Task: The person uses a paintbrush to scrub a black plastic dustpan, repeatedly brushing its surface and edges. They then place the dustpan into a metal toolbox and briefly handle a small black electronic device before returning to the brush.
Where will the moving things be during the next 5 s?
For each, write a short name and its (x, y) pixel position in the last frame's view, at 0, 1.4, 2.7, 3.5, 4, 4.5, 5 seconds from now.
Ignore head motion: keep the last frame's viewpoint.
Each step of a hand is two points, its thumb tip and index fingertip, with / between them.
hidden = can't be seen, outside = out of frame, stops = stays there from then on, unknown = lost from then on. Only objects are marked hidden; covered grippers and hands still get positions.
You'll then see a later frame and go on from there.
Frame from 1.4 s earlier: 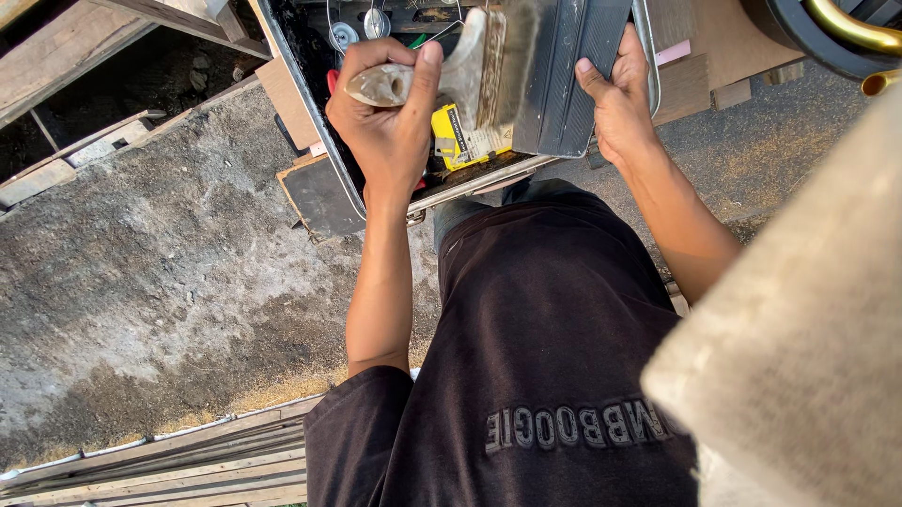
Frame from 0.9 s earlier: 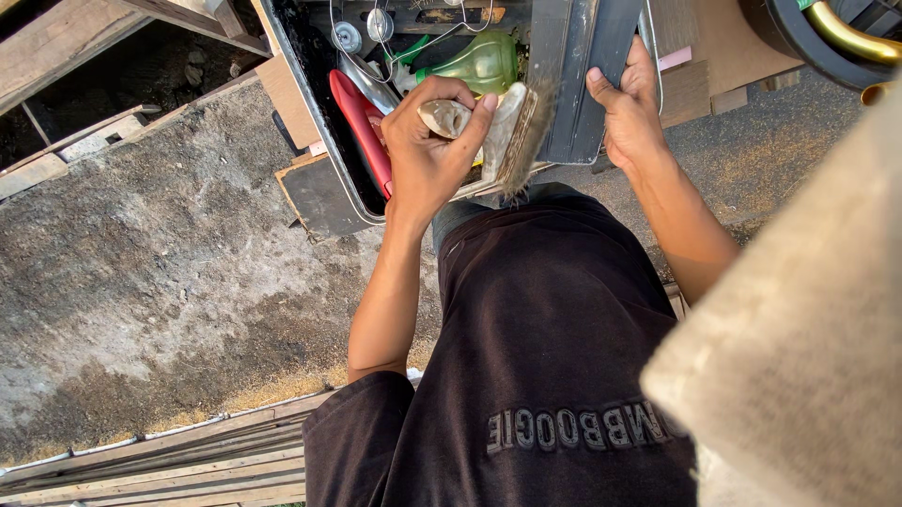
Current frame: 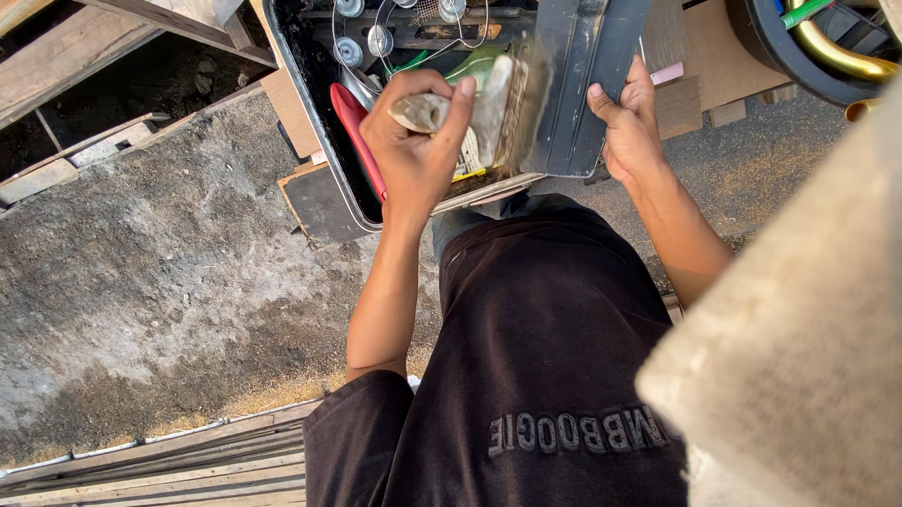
white-handled paintbrush: (486, 110) (411, 120) (476, 161) (497, 221) (541, 209) (610, 202) (616, 210)
flat black plastic dustpan panel: (581, 73) (518, 125) (564, 154) (608, 161) (636, 162) (677, 159) (716, 166)
left hand: (464, 84)/(450, 94) (385, 100)/(375, 107) (458, 142)/(441, 145) (492, 205)/(478, 201) (524, 202)/(512, 200) (590, 192)/(578, 190) (586, 183)/(570, 183)
right hand: (587, 87)/(596, 53) (518, 139)/(529, 98) (573, 149)/(602, 122) (634, 161)/(678, 148) (662, 162)/(700, 150) (688, 162)/(736, 150) (726, 176)/(779, 167)

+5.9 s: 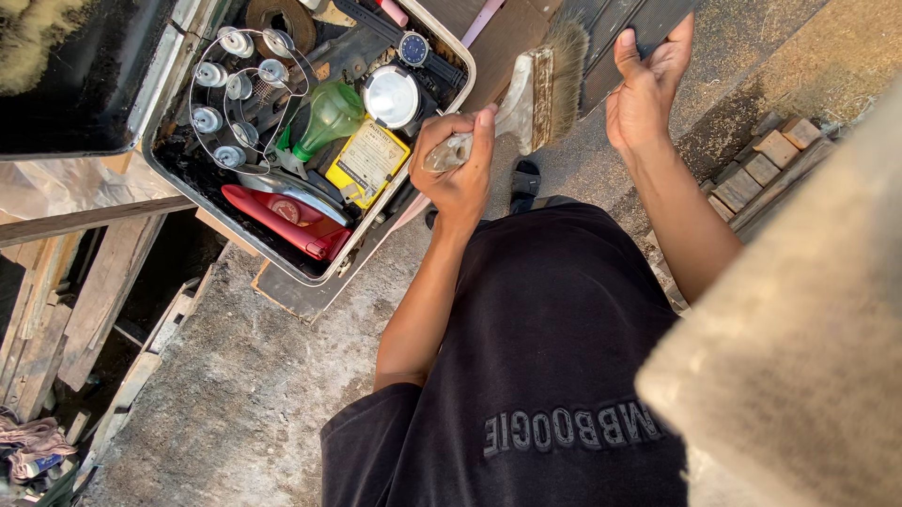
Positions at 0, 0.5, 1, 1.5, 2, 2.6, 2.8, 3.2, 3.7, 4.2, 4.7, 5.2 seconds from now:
white-handled paintbrush: (517, 110) (519, 113) (483, 126) (488, 143) (521, 91) (466, 157) (495, 146) (475, 172) (389, 152) (351, 118) (441, 129) (479, 120)
flat black plastic dustpan panel: (617, 31) (627, 38) (616, 43) (619, 45) (634, 39) (644, 45) (641, 56) (634, 58) (554, 98) (556, 69) (577, 68) (572, 91)
left hand: (485, 118)/(471, 123) (475, 125)/(466, 131) (437, 136)/(430, 144) (454, 136)/(448, 147) (480, 99)/(470, 106) (457, 108)/(449, 113) (539, 113)/(521, 85) (509, 108)/(506, 94) (409, 66)/(410, 70) (346, 65)/(317, 25) (396, 121)/(415, 102) (450, 98)/(437, 109)
right hand: (621, 42)/outside (625, 42)/(670, 3) (628, 51)/(666, 10) (622, 58)/(659, 19) (603, 72)/(644, 30) (663, 51)/(700, 8) (653, 67)/(679, 28) (652, 94)/(648, 72) (733, 81)/(661, 73) (709, 82)/(660, 64) (694, 86)/(658, 66) (681, 104)/(650, 83)

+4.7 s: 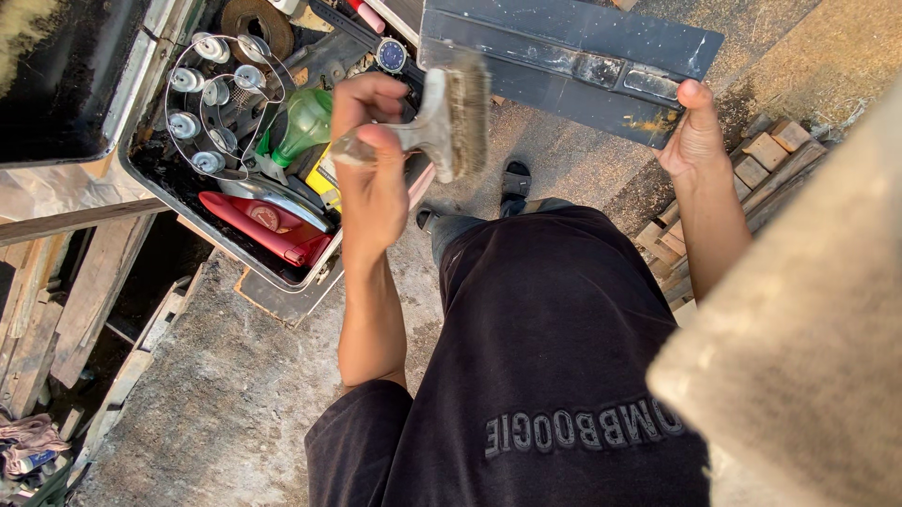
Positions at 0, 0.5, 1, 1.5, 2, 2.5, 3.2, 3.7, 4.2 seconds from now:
white-handled paintbrush: (426, 130) (466, 117) (423, 108) (488, 118) (376, 117) (382, 135) (300, 177) (338, 181) (219, 180)
flat black plastic dustpan panel: (567, 63) (562, 86) (566, 79) (567, 98) (550, 87) (527, 99) (451, 120) (445, 134) (430, 125)
left hand: (379, 122)/(399, 101) (436, 96)/(424, 107) (369, 101)/(367, 111) (459, 112)/(439, 107) (330, 130)/(315, 136) (343, 141)/(327, 144) (266, 183)/(251, 183) (295, 179)/(280, 178) (169, 201)/(164, 205)
right hand: (684, 82)/(648, 62) (671, 101)/(641, 79) (670, 96)/(646, 66) (654, 104)/(628, 78) (657, 96)/(629, 68) (627, 102)/(606, 74) (539, 119)/(524, 88) (515, 132)/(503, 101) (514, 131)/(504, 99)

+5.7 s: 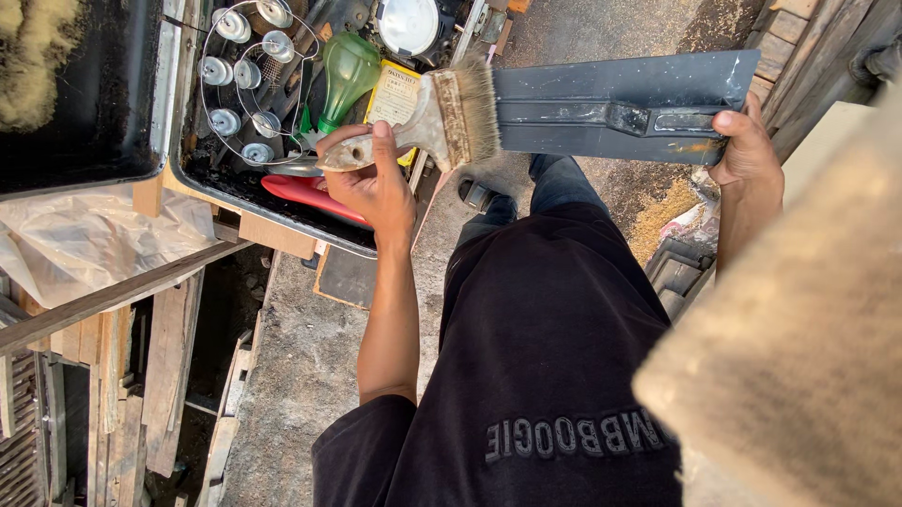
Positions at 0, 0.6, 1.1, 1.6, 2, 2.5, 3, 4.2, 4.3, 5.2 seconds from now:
white-handled paintbrush: (420, 130) (413, 117) (533, 69) (564, 73) (450, 87) (530, 57) (567, 61) (575, 34) (572, 26) (631, 6)
flat black plastic dustpan panel: (609, 111) (627, 85) (628, 66) (647, 36) (625, 21) (609, 31) (590, 27) (621, 31) (609, 34) (624, 28)
left hand: (382, 125)/(366, 130) (375, 118)/(361, 125) (490, 74)/(470, 72) (505, 73)/(486, 72) (412, 89)/(392, 97) (483, 60)/(467, 59) (558, 88)/(529, 76) (560, 42)/(538, 36) (568, 53)/(545, 47) (624, 44)/(621, 32)
right hand: (720, 116)/(708, 79) (751, 84)/(728, 50) (750, 53)/(736, 12) (760, 16)/outside outside outside (709, 6)/outside (703, 10)/outside (712, 7)/outside outside

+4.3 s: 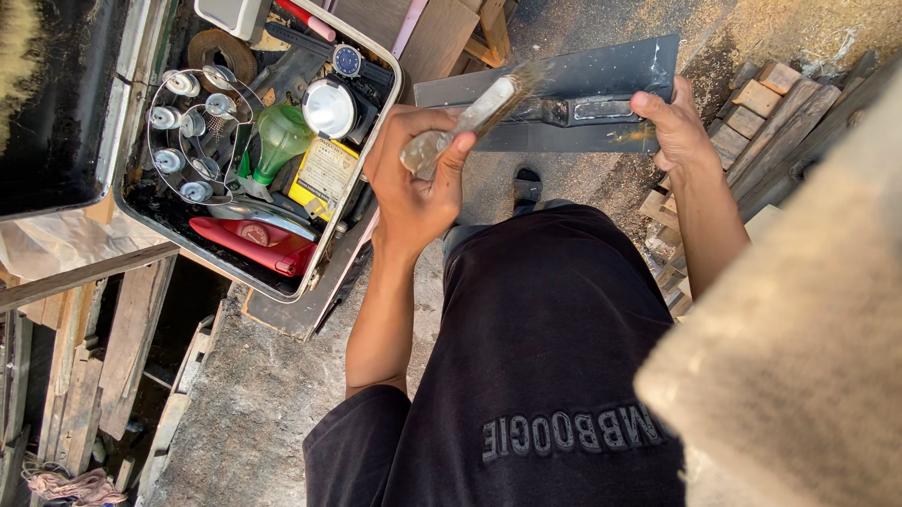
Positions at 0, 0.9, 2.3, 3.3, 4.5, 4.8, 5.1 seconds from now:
white-handled paintbrush: (476, 114) (524, 108) (346, 165) (398, 152) (428, 124) (332, 164) (397, 157)
flat black plastic dustpan panel: (550, 103) (570, 96) (528, 110) (518, 110) (510, 135) (529, 116) (509, 98)
left hand: (473, 137)/(451, 129) (521, 138)/(513, 130) (307, 160)/(294, 166) (352, 164)/(337, 165) (393, 146)/(370, 136) (295, 183)/(283, 188) (341, 177)/(329, 177)
right hand: (636, 97)/(625, 78) (650, 86)/(656, 67) (625, 82)/(602, 67) (617, 78)/(593, 63) (588, 112)/(574, 89) (621, 94)/(620, 82) (612, 65)/(593, 45)

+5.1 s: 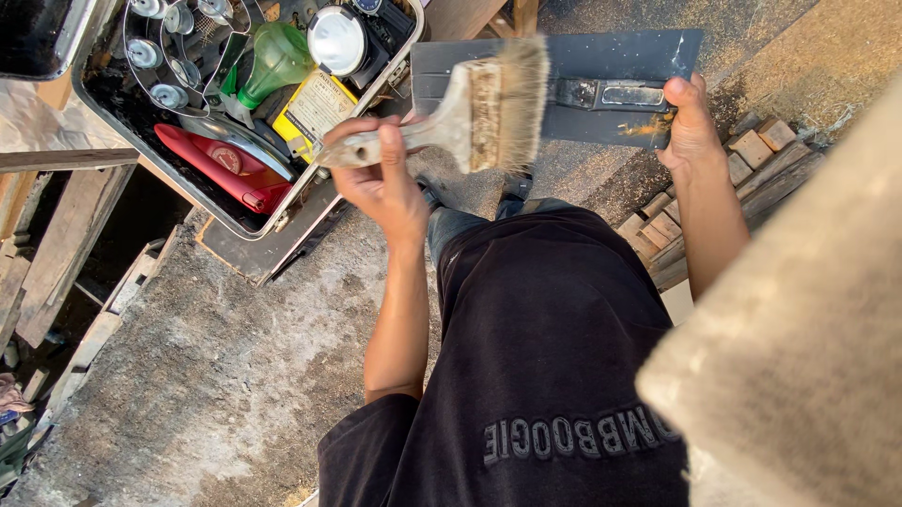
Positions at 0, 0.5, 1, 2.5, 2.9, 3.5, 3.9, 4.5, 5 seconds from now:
white-handled paintbrush: (450, 123) (392, 116) (538, 131) (566, 126) (513, 130) (492, 98) (420, 92) (390, 91) (451, 117)
flat black plastic dustpan panel: (558, 90) (570, 84) (559, 46) (631, 47) (671, 56) (617, 56) (604, 62) (601, 65) (563, 92)
left hand: (386, 130)/(369, 126) (344, 121)/(328, 123) (488, 108)/(475, 104) (524, 109)/(506, 103) (480, 113)/(462, 111) (452, 82)/(433, 74) (363, 84)/(347, 87) (332, 82)/(320, 86) (396, 91)/(381, 90)
right hand: (676, 82)/(655, 58) (689, 80)/(655, 55) (678, 67)/(647, 58) (704, 77)/(707, 51) (735, 85)/(730, 55) (712, 96)/(697, 76) (718, 93)/(692, 66) (727, 89)/(695, 62) (690, 94)/(661, 59)

